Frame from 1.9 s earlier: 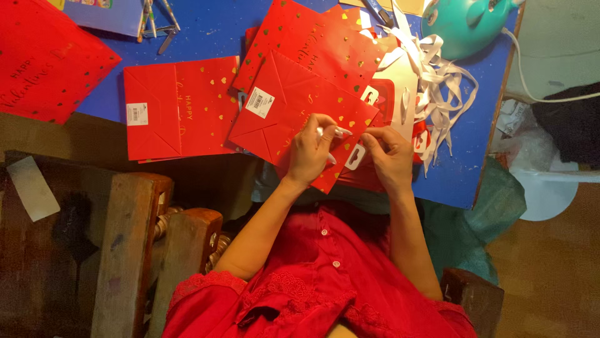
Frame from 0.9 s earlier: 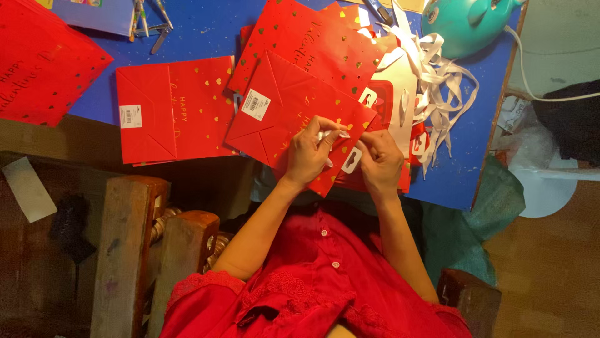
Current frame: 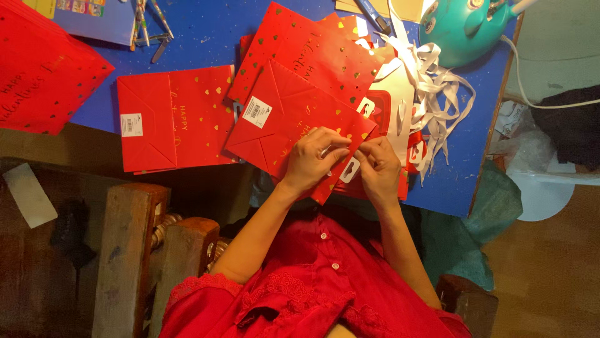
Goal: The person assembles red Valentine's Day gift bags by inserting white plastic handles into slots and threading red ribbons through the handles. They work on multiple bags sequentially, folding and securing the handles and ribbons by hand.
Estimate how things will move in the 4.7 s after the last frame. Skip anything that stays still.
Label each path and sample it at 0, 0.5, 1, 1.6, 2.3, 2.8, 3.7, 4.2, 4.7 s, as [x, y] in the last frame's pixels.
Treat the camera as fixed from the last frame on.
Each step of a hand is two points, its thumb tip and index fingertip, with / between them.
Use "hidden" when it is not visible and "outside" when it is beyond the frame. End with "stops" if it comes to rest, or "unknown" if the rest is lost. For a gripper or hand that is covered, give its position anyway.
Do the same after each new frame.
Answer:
white ribbon handle: [326, 152] [325, 151] [320, 147] [321, 144] [358, 160] [359, 158] [347, 162] stops
left hand: [348, 153]/[347, 142] [337, 141]/[335, 138] [340, 186]/[337, 166] [347, 171]/[337, 165] [349, 168]/[338, 166] [349, 167]/[337, 166] [345, 167]/[335, 166] stops
right hand: [355, 150]/[356, 147] [358, 148]/[356, 142] [364, 153]/[366, 153] [356, 175]/[352, 164] [379, 165]/[375, 151] [364, 159]/[368, 155] [348, 167]/[351, 161] stops

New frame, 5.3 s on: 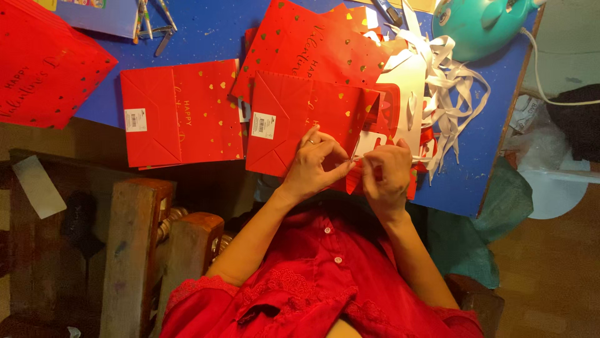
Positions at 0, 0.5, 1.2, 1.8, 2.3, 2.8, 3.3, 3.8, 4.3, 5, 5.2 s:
red gift bag with gold hearts and white hang tab: [310, 130] [313, 129] [313, 129] [313, 129] [309, 128] [309, 128] [307, 122] [211, 101] stops
white ribbon handle: [356, 160] [353, 162] hidden hidden [453, 108] [446, 99] [446, 99] [446, 99] hidden hidden hidden
red Valentine's gift bag with white hang tab: [311, 52] [311, 52] [311, 52] [311, 52] [311, 52] [311, 52] [311, 52] [311, 52] [314, 68] [337, 81] [329, 80]
left hand: [350, 165]/[343, 161] [350, 167]/[347, 158] [344, 169]/[340, 167] [356, 174]/[344, 156] [345, 161]/[345, 144] [342, 153]/[340, 137] [323, 160]/[332, 150] [313, 145]/[317, 130] [336, 119]/[335, 112] [342, 161]/[343, 157] [323, 160]/[324, 155]
right hand: [363, 156]/[368, 154] [361, 162]/[366, 158] [355, 168]/[362, 164] [357, 168]/[362, 165] [484, 74]/[486, 65] [430, 127]/[433, 111] [374, 145]/[379, 128] [332, 124]/[338, 91] [383, 139]/[391, 115] [367, 123]/[373, 108] [381, 122]/[388, 105]

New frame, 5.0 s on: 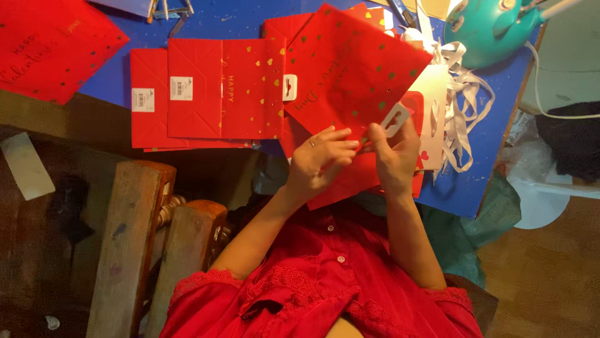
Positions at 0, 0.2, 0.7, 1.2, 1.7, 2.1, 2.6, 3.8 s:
red Valentine's gift bag with white hang tab: [354, 75] [348, 72] [371, 36] [301, 52] [228, 69] stops
red Valentine's gift bag without hang tab: [352, 174] [352, 174] [352, 174] [346, 166] [348, 159] [350, 159] [377, 168] [336, 123]
left hand: [348, 157]/[349, 153] [329, 155]/[330, 151] [326, 154]/[321, 136] [344, 156]/[343, 132] [342, 157]/[340, 125] [328, 145]/[324, 108] [317, 187]/[338, 174] [362, 134]/[360, 129]
right hand: [374, 123]/[380, 109] [388, 122]/[397, 105] [417, 86]/[436, 74] [373, 82]/[385, 64] [395, 115]/[390, 104] [400, 153]/[406, 139] [412, 153]/[433, 131] [376, 148]/[377, 126]

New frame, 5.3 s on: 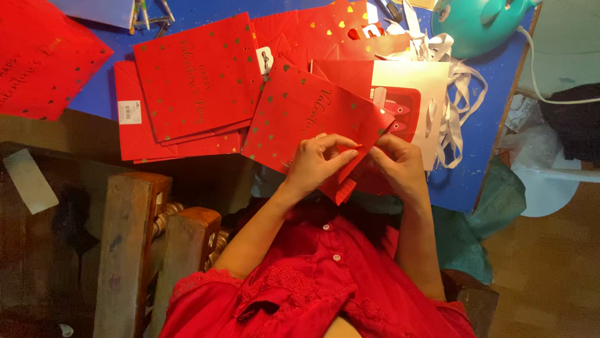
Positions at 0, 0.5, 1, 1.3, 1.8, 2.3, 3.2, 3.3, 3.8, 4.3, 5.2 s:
red Valentine's gift bag without hang tab: [317, 130] [317, 131] [316, 132] [317, 132] [316, 133] [314, 133] [315, 133] [315, 134] [315, 133] [315, 133] [330, 126]
red ribbon handle: [356, 146] [354, 140] [354, 136] [347, 145] [341, 149] [347, 142] [347, 147] [345, 148] [348, 147] [348, 143] [297, 137]
left hand: [354, 154]/[353, 145] [354, 147]/[348, 139] [350, 135]/[348, 133] [353, 147]/[353, 142] [363, 151]/[359, 137] [348, 132]/[343, 130] [356, 135]/[349, 132] [351, 131]/[343, 128] [355, 136]/[347, 132] [358, 140]/[350, 137] [363, 173]/[367, 153]
right hand: [369, 146]/[366, 144] [374, 143]/[370, 143] [370, 142]/[365, 143] [369, 145]/[364, 142] [370, 145]/[365, 141] [368, 144]/[364, 142] [369, 147]/[366, 146] [368, 146]/[365, 145] [369, 147]/[364, 144] [368, 142]/[365, 142] [388, 122]/[385, 121]

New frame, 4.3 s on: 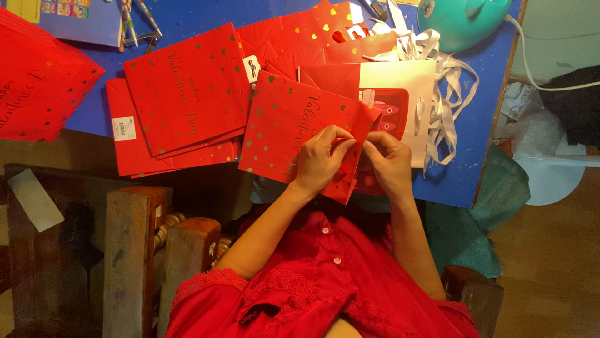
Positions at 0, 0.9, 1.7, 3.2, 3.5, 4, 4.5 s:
red Valentine's gift bag without hang tab: [310, 136] [324, 128] [315, 125] stops
red ribbon handle: [343, 144] [291, 142] [281, 151] [282, 151] [280, 149] [285, 165] [366, 148]
left hand: [353, 140]/[345, 138] [360, 173]/[362, 153] [363, 154]/[349, 154] [364, 151]/[354, 149] stops
right hand: [364, 142]/[362, 141] [383, 121]/[380, 119] [365, 160]/[370, 139] [376, 148]/[376, 144] [371, 151]/[376, 134] [377, 151]/[381, 137] [373, 146]/[379, 135]

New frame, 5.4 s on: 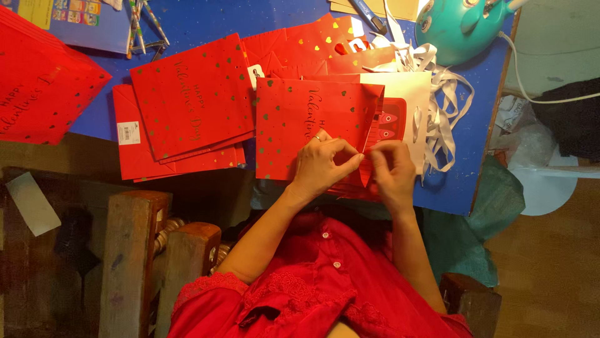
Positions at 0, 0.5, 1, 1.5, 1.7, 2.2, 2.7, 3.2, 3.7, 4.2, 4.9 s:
red Valentine's gift bag without hang tab: [317, 132] [317, 132] [318, 131] [318, 132] [317, 132] [318, 132] [319, 132] [321, 131] [322, 131] [331, 132] [229, 96]
red ribbon handle: [366, 153] [366, 152] [366, 152] hidden hidden hidden hidden [446, 130] [407, 88] stops
left hand: [360, 159]/[353, 156] [361, 159]/[353, 156] [361, 159]/[353, 150] [354, 164]/[356, 153] [355, 160]/[352, 154] [355, 161]/[352, 155] [368, 166]/[351, 159] [365, 165]/[356, 154] [360, 187]/[366, 152] [359, 187]/[359, 174] [327, 162]/[325, 156]
right hand: [373, 151]/[377, 148] [368, 152]/[373, 149] [372, 151]/[374, 151] [368, 159]/[369, 154] [368, 159]/[369, 154] [369, 161]/[368, 154] [380, 155]/[374, 150] [482, 39]/[480, 29] [393, 116]/[392, 104] [379, 147]/[378, 146] [332, 130]/[327, 101]

